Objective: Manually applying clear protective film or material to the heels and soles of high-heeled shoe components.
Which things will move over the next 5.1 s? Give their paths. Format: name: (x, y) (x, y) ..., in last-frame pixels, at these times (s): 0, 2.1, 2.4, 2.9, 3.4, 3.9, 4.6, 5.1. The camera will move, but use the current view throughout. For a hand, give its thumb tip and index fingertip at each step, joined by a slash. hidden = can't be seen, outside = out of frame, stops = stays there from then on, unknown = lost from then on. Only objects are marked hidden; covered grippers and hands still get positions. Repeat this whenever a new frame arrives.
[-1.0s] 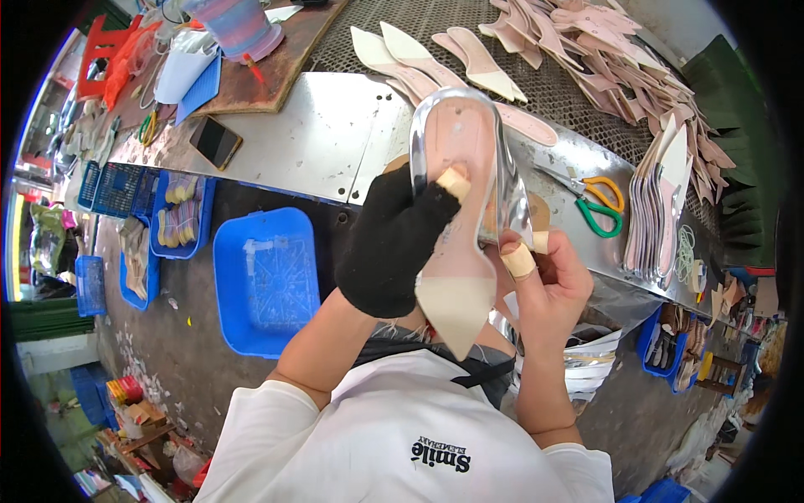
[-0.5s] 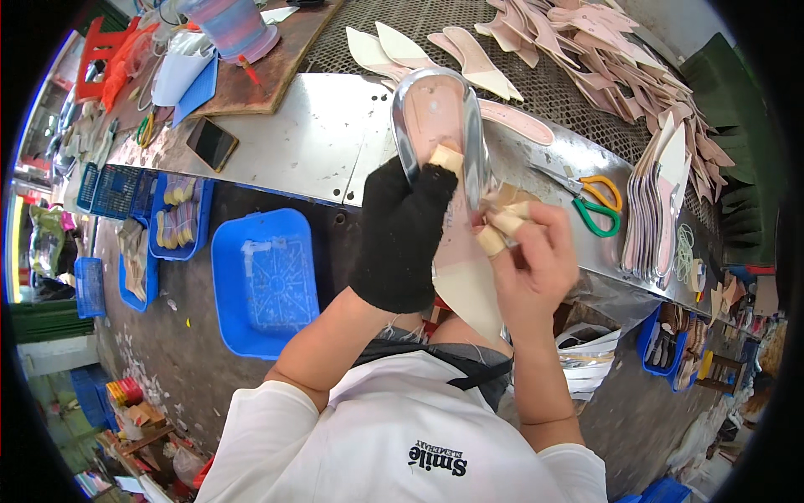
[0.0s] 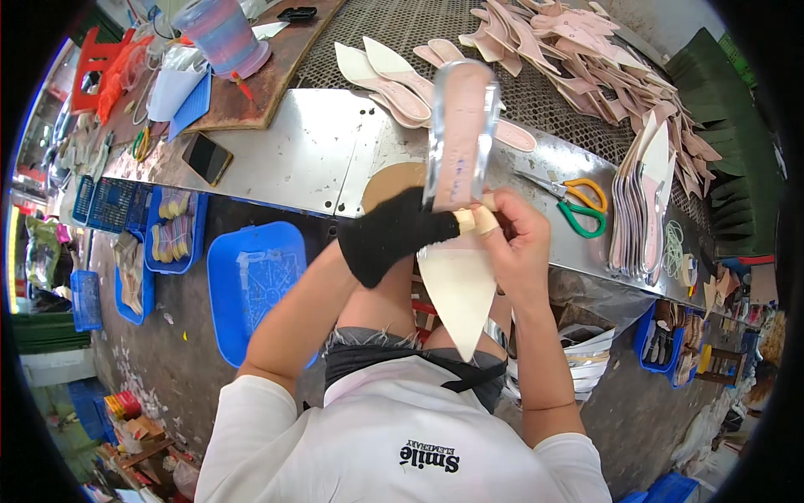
pink and cream insole with silver edging: (459, 214) (426, 218) (441, 218) (455, 224) (448, 220) (480, 238) (469, 254) (477, 253)
scissors with green and orange handles: (568, 197) (505, 332) (548, 220) (559, 215) stops
shiny silver trim strip: (485, 157) (399, 160) (424, 147) (464, 159) (469, 158) (514, 174) (520, 216) (509, 237)
left hand: (466, 223)/(475, 188) (417, 180)/(446, 185) (445, 199)/(454, 189) (473, 212)/(475, 204) (464, 206)/(459, 199) (484, 224)/(467, 233) (475, 253)/(455, 247) (490, 249)/(474, 243)
right hand: (470, 216)/(476, 217) (483, 289)/(497, 288) (559, 230)/(573, 223) (496, 237)/(502, 259) (471, 242)/(484, 241) (493, 225)/(505, 235) (544, 168)/(536, 181) (500, 187)/(528, 141)

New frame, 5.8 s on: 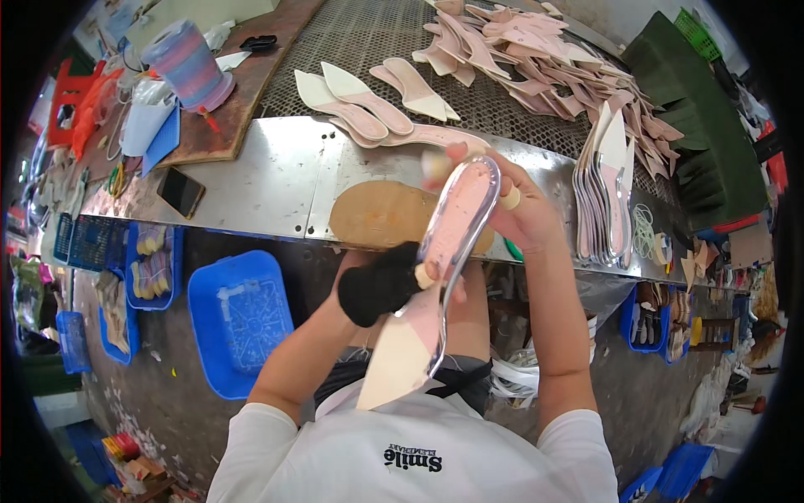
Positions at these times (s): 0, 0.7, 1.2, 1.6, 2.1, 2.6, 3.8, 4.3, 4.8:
pink and cream insole with silver edging: (433, 274) (425, 235) (460, 213) (449, 204) (449, 223) (444, 249) (427, 274) (421, 289) (413, 287)
scissors with green and orange handles: (513, 241) (513, 241) (513, 241) (513, 241) (513, 241) (513, 241) (513, 241) (517, 207) (495, 206)
shiny silver trim strip: (475, 229) (445, 216) (456, 202) (452, 189) (456, 184) (457, 207) (468, 243) (458, 257) (443, 254)
left hand: (442, 270)/(456, 276) (426, 238)/(415, 177) (424, 273)/(420, 254) (421, 258)/(417, 233) (413, 273)/(414, 242) (367, 263)/(418, 247) (446, 261)/(450, 248) (441, 265)/(440, 260) (424, 264)/(422, 260)
right hand: (505, 182)/(456, 145) (448, 209)/(451, 202) (499, 149)/(505, 131) (451, 155)/(509, 112) (486, 124)/(488, 127) (500, 140)/(493, 155) (597, 219)/(532, 187) (533, 210)/(534, 205) (518, 229)/(520, 198)

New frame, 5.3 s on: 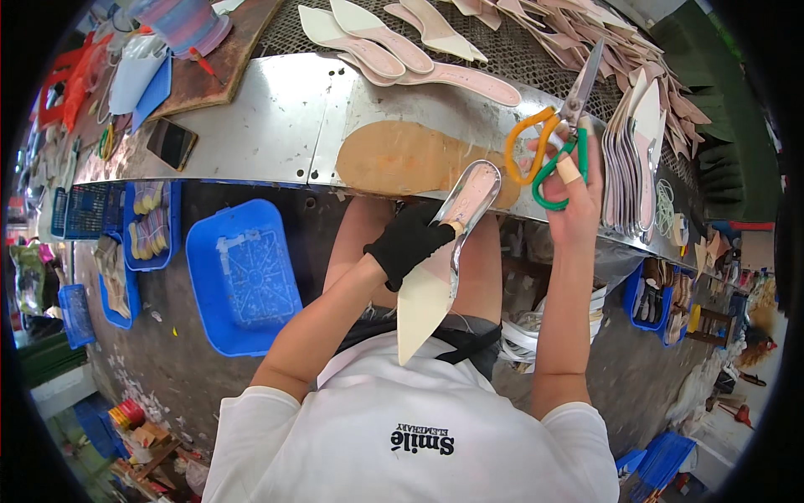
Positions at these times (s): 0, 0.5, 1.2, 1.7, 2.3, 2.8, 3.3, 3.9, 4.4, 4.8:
pink and cream insole with silver edging: (440, 258) (442, 249) (444, 244) (462, 222) (691, 149) (654, 135) (654, 135) (654, 135) (654, 135) hidden
scissors with green and orange handles: (562, 132) (547, 139) (579, 146) (595, 138) (605, 140) (546, 142) (551, 126) (574, 156) stops
pink and cream pointed insole: (348, 41) (348, 41) (348, 41) (348, 41) (348, 41) (348, 41) (348, 41) (348, 41) (327, 24) (306, 33)
pink and cream pointed insole: (381, 34) (381, 34) (381, 34) (381, 34) (381, 34) (381, 34) (381, 34) (374, 23) outside outside
pink and cream pointed insole: (452, 75) (452, 75) (452, 75) (452, 75) (452, 75) (452, 75) (452, 75) (452, 75) (437, 85) (403, 58)
pink and cream pointed insole: (358, 67) (358, 67) (358, 67) (358, 67) (358, 67) (358, 67) (358, 67) (358, 67) outside outside
shiny silver trim strip: (476, 218) (480, 211) (481, 209) (516, 200) hidden hidden hidden hidden hidden hidden
long silver trim strip with white backing: hidden hidden hidden hidden (482, 146) (343, 159) (293, 157) (283, 142) (249, 115) (252, 134)
left hand: (454, 230)/(448, 226) (460, 223)/(449, 223) (462, 221)/(451, 221) (495, 200)/(488, 199) (466, 66)/(478, 69) (302, 68)/(323, 57) (281, 66)/(296, 64) (256, 45)/(266, 46) outside outside
right hand: (563, 155)/(564, 119) (531, 153)/(534, 122) (543, 151)/(550, 122) (572, 169)/(589, 135) (685, 190)/(695, 200) (554, 168)/(571, 137) (505, 88)/(518, 72) (361, 32)/(373, 3) (365, 9)/outside outside

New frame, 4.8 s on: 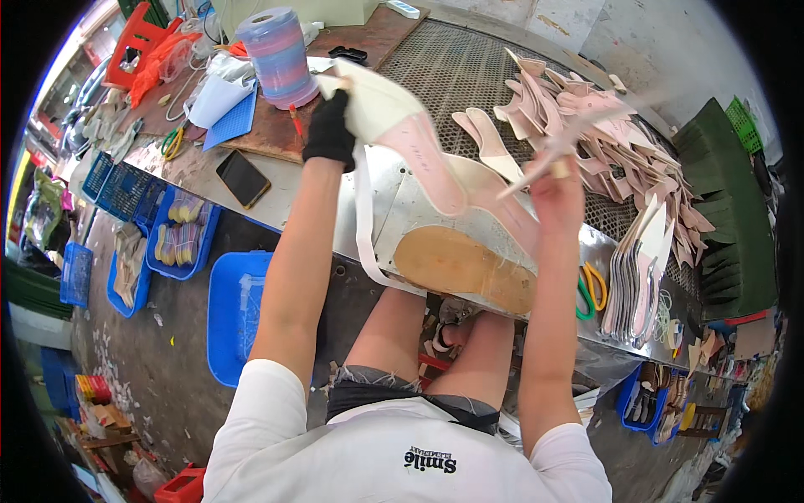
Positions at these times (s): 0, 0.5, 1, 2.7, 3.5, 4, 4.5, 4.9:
pink and cream pointed insole: (402, 136) (387, 128) (306, 178) (472, 159) stops
pink and cream pointed insole: (572, 136) (532, 160) (558, 212) stops
pink and cream pointed insole: (475, 186) (467, 173) (445, 158) (537, 196) stops
pink and cream pointed insole: (383, 91) (376, 86) (356, 185) (443, 219) (476, 256) stops
long silver trim strip with white backing: (364, 220) (367, 207) (353, 218) (383, 308) (578, 356) (475, 273) (441, 296) (473, 326)
left hand: (343, 82)/(350, 79) (326, 79)/(338, 68) (213, 185)/(258, 144) (334, 186)/(339, 174) (478, 311)/(492, 299) (459, 222)/(471, 207) (247, 43)/(262, 40) (326, 112)/(362, 113)
right hand: (555, 163)/(555, 141) (530, 181)/(539, 156) (468, 152)/(468, 153) (492, 265)/(491, 247) (636, 331)/(634, 306) (475, 307)/(479, 289) (531, 423)/(526, 422) (567, 437)/(572, 427)

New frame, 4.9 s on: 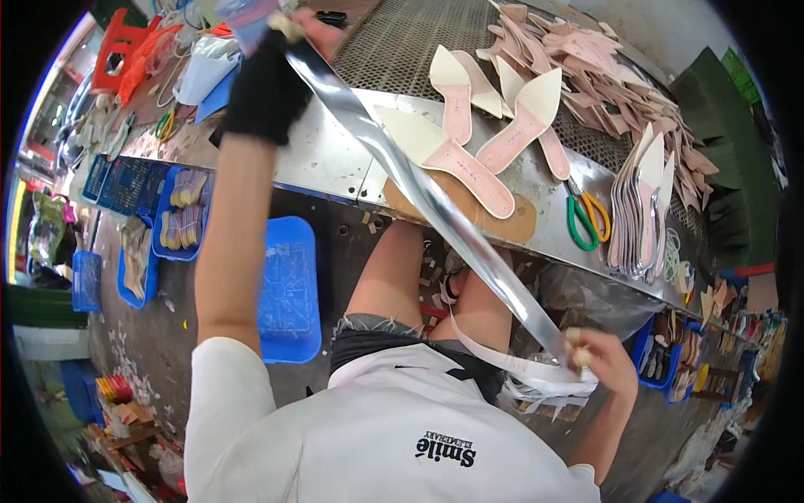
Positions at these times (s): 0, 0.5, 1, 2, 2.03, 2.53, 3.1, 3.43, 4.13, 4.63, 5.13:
pink and cream pointed insole: (446, 156) (441, 148) (420, 158) (426, 165) (429, 164) (445, 167) (476, 181) (483, 187) (456, 243) (434, 232) (437, 191)
long silver trim strip with white backing: (427, 199) (482, 237) (470, 223) (464, 200) (468, 202) (477, 221) (534, 226) (504, 189) (506, 226) (491, 196) (472, 167)
left hand: (266, 30)/(299, 28) (430, 132)/(431, 114) (402, 154)/(405, 136) (415, 157)/(423, 143) (417, 157)/(427, 143) (436, 160)/(451, 147) (474, 177)/(482, 165) (482, 187)/(489, 177) (452, 253)/(444, 240) (451, 221)/(439, 241) (436, 146)/(445, 166)
right hand: (573, 355)/(578, 345) (510, 176)/(505, 178) (487, 168)/(485, 162) (443, 150)/(446, 143) (444, 149)/(448, 143) (467, 172)/(469, 162) (515, 191)/(515, 184) (515, 195)/(517, 188) (532, 216)/(536, 225) (527, 226)/(527, 227) (464, 208)/(474, 210)

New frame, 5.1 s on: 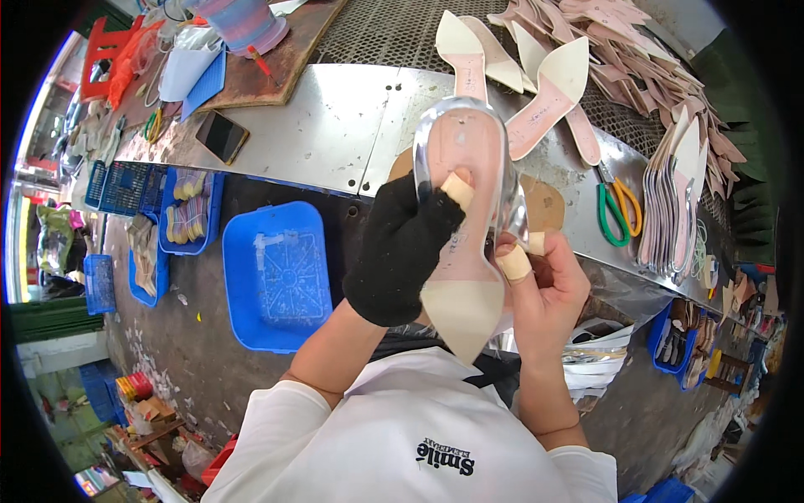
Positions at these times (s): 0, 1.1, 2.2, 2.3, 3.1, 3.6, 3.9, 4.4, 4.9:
scissors with green and orange handles: (613, 199) (613, 199) (609, 207) (614, 225) (522, 294) (622, 202) stops
pink and cream pointed insole: (462, 233) (453, 225) (454, 241) (436, 231) (459, 207) (490, 207) (501, 207) (514, 215) (533, 241)
long silver trim strip with white backing: (513, 195) (475, 199) (471, 200) (437, 183) (467, 167) (480, 155) (507, 157) (544, 149) (574, 208)
left hand: (462, 170)/(473, 190) (472, 197)/(490, 191) (437, 172)/(466, 189) (400, 165)/(433, 173) (428, 164)/(459, 165) (498, 189)/(491, 173) (525, 213)/(516, 181) (520, 190)/(504, 174) (548, 245)/(525, 234)
right hand: (498, 251)/(511, 251) (486, 238)/(482, 222) (620, 224)/(626, 210) (620, 249)/(626, 234) (483, 304)/(508, 273) (578, 225)/(575, 207) (563, 221)/(553, 239) (534, 226)/(553, 232) (594, 154)/(589, 181)

